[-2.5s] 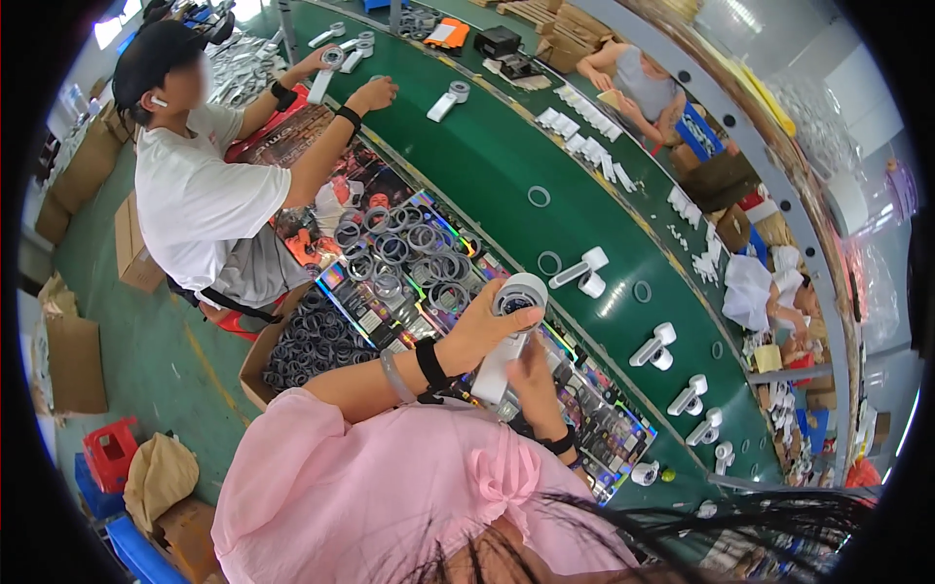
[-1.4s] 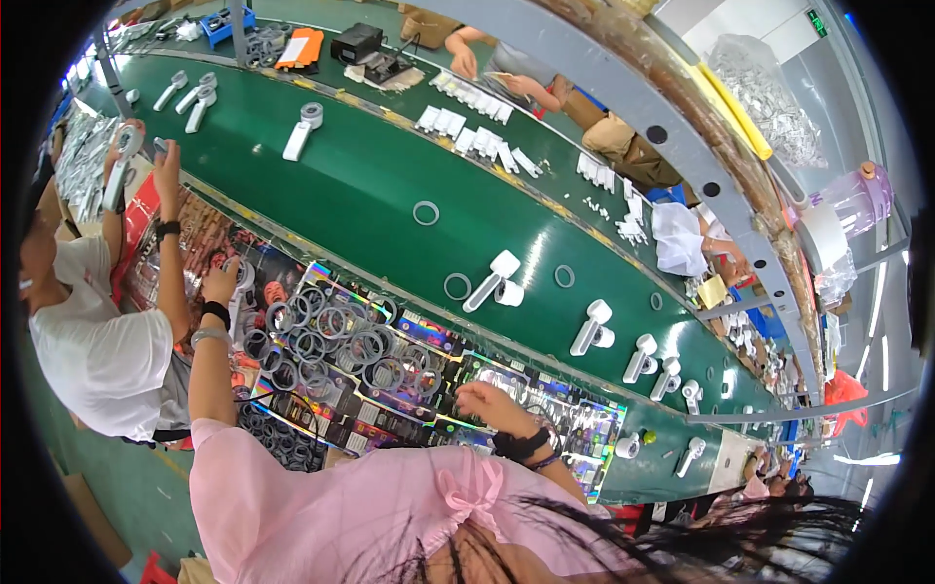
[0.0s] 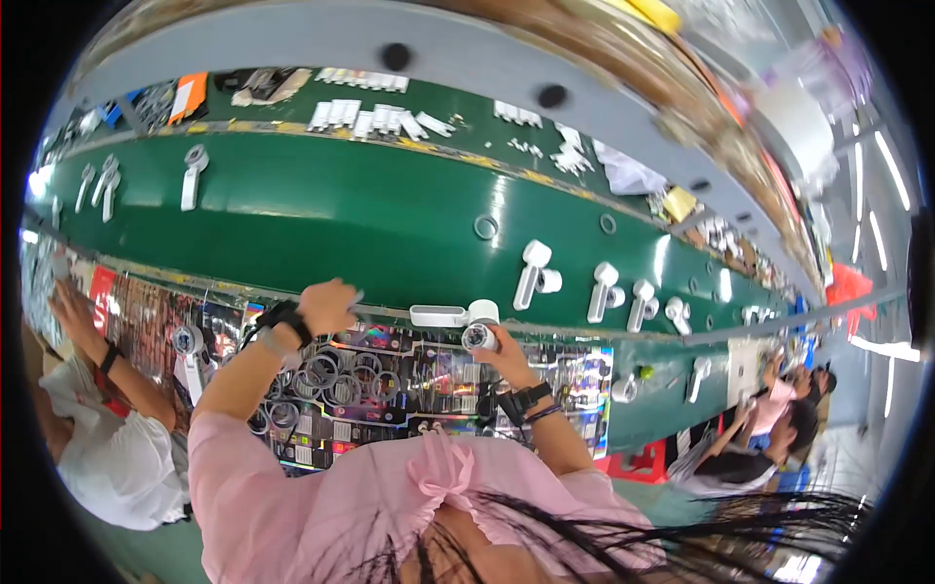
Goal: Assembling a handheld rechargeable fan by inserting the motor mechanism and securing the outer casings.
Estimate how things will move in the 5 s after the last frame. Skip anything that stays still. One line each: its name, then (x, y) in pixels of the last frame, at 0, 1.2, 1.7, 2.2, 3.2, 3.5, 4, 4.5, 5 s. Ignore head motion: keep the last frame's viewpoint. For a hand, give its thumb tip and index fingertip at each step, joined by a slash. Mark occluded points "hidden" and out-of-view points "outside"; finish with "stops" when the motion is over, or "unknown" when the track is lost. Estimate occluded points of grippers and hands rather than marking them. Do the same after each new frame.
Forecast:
white handheld fan: (459, 317) (488, 359) (506, 360) (494, 403) (485, 460) (480, 453) (467, 449) (472, 458) (471, 465)
gray plastic ring: (485, 226) (454, 247) hidden hidden hidden hidden hidden hidden hidden
left hand: (350, 317)/(344, 306) (435, 254)/(436, 251) (362, 375)/(356, 368) (485, 390)/(486, 354) (474, 417)/(495, 426) (460, 411)/(488, 427) (439, 409)/(474, 434) (451, 419)/(481, 441) (457, 418)/(482, 435)
right hand: (475, 350)/(478, 325) (496, 386)/(494, 357) (500, 389)/(509, 357) (507, 449)/(501, 399) (537, 446)/(500, 407) (523, 423)/(480, 393) (501, 403)/(461, 386) (502, 412)/(462, 388) (472, 419)/(449, 408)

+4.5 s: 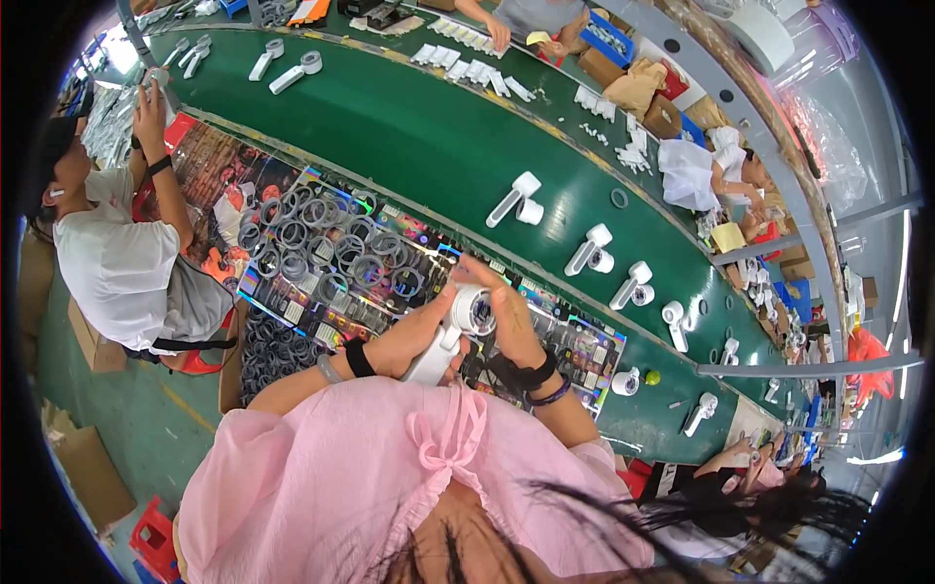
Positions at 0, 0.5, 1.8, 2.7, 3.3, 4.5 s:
white handheld fan: (453, 328) (449, 333) (456, 303) (416, 149) (388, 122) (388, 122)
white handheld fan: (514, 197) (514, 197) (514, 197) (487, 196) (474, 222) (459, 338)
left hand: (448, 290)/(468, 332) (454, 285)/(472, 324) (457, 316)/(458, 315) (428, 165)/(418, 150) (483, 173)/(495, 210) (448, 289)/(473, 327)
right hand: (499, 288)/(470, 262) (468, 288)/(451, 273) (486, 246)/(465, 269) (485, 203)/(513, 195) (513, 223)/(522, 193) (485, 299)/(467, 258)

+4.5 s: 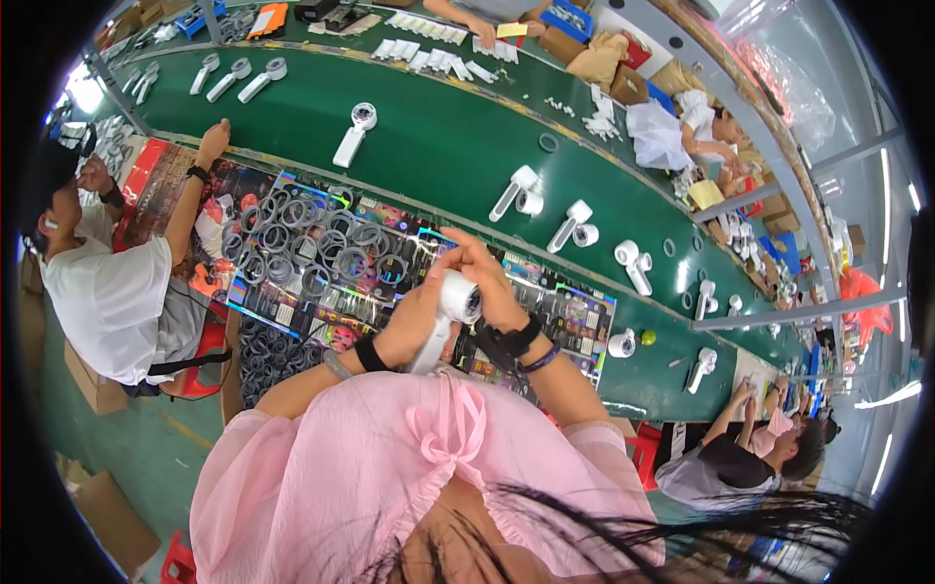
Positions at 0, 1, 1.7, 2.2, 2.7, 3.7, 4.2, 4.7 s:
white handheld fan: (447, 314) (457, 302) (406, 160) (336, 132) stops
white handheld fan: (514, 191) (514, 191) (514, 191) (503, 159) (440, 163) (383, 201) (425, 243) (428, 261)
gray plastic ring: (548, 143) (548, 143) (548, 143) (538, 141) (503, 169) hidden hidden hidden
left hand: (430, 265)/(460, 300) (441, 264)/(464, 300) (407, 171)/(405, 175) (482, 202)/(473, 180) (425, 208)/(427, 203) (420, 269)/(390, 210) (446, 296)/(434, 229) (445, 303)/(432, 234)
right hand: (467, 269)/(444, 233) (461, 248)/(446, 272) (522, 173)/(524, 163) (528, 161)/(528, 155) (495, 191)/(498, 191) (431, 230)/(443, 173) (459, 208)/(437, 208) (454, 243)/(424, 234)

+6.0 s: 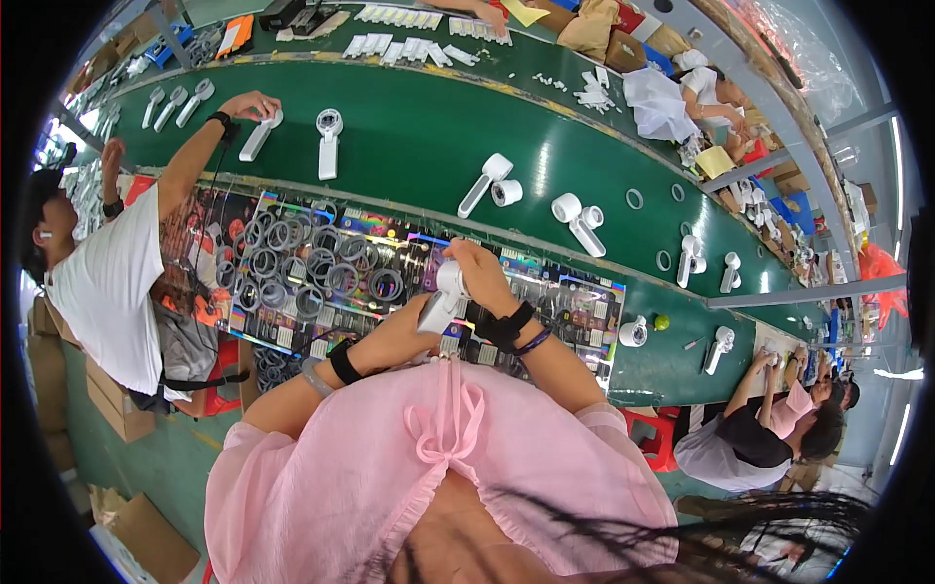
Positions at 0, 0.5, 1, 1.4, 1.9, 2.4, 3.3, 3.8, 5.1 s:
white handheld fan: (444, 296) (429, 149) (332, 138) stops
white handheld fan: (485, 184) (482, 183) (478, 179) (461, 195) (455, 265) (431, 306) (452, 332) (448, 332) (452, 301)
left hand: (440, 334)/(438, 291) (415, 181)/(412, 179) (472, 172)/(457, 164) (457, 169)/(465, 166) (446, 218)/(471, 217) (420, 247)/(459, 267) (446, 288)/(472, 314) (450, 291)/(467, 319) (463, 266)/(484, 292)
right hand: (456, 245)/(447, 256) (496, 209)/(516, 186) (487, 201)/(503, 183) (485, 216)/(486, 183) (470, 237)/(463, 205) (450, 271)/(419, 228) (471, 247)/(451, 253) (458, 256)/(451, 268) (491, 247)/(467, 252)

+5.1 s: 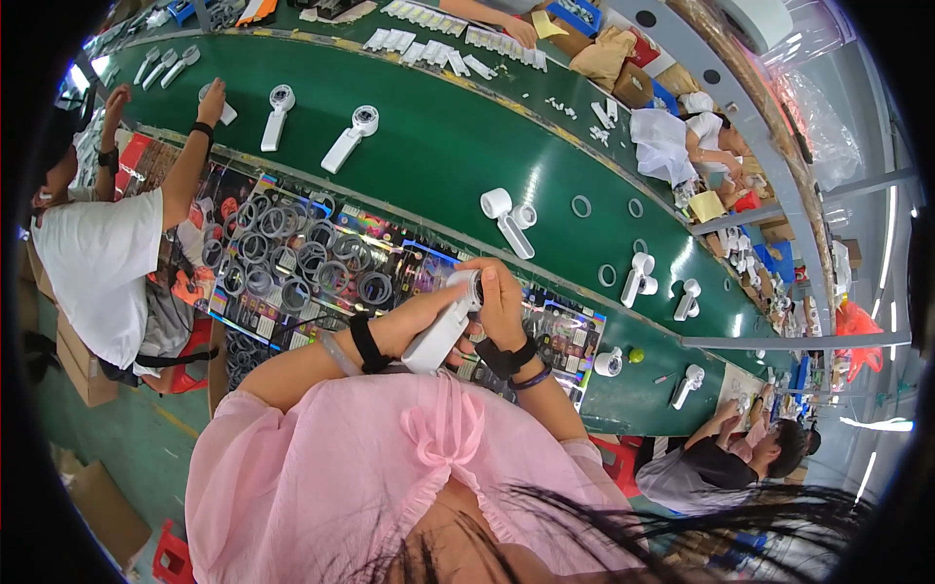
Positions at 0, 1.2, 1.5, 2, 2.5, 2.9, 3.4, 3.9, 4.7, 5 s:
white handheld fan: (449, 317) (359, 143) stops
white handheld fan: (507, 220) (450, 225) (449, 252) (434, 269) (460, 301) (462, 311) (451, 317) (450, 331) stops
left hand: (461, 283)/(477, 310) (447, 206)/(448, 212) (457, 221)/(457, 222) (447, 232)/(445, 232) (470, 243)/(494, 266) (477, 265)/(491, 280) (475, 269)/(492, 292) (477, 275)/(490, 317) (468, 263)/(489, 298) (468, 268)/(489, 305)
right hand: (491, 268)/(466, 270) (447, 254)/(461, 242) (806, 277)/(802, 292) (577, 327)/(567, 319) (522, 299)/(536, 273) (541, 273)/(514, 272) (502, 298)/(505, 259) (507, 250)/(463, 251) (494, 287)/(470, 259) (483, 328)/(480, 265)

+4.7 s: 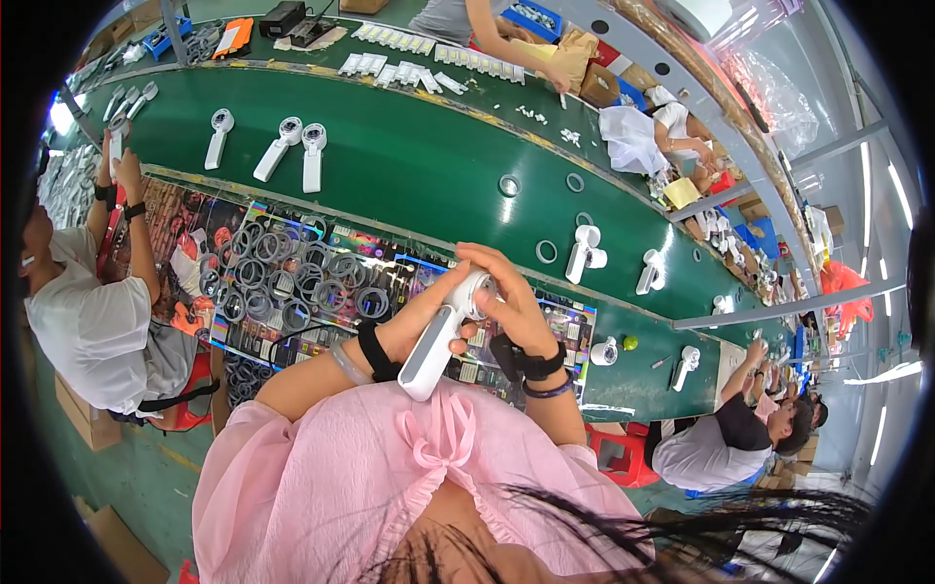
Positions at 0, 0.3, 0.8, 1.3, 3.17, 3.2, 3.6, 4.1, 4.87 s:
white handheld fan: (449, 326) (449, 331) (444, 337) (444, 342) (441, 337) (441, 337) (444, 343) (449, 358) (448, 364)
left hand: (463, 262)/(486, 293) (463, 267)/(486, 300) (462, 275)/(481, 308) (465, 281)/(481, 312) (452, 275)/(469, 304) (452, 275)/(468, 304) (453, 280)/(473, 317) (460, 290)/(480, 343) (465, 301)/(476, 354)
right hand: (491, 279)/(465, 258) (483, 321)/(475, 262) (475, 324)/(462, 273) (478, 330)/(468, 279) (470, 325)/(476, 279) (470, 325)/(476, 279) (472, 334)/(482, 279) (478, 361)/(489, 296) (484, 355)/(488, 309)

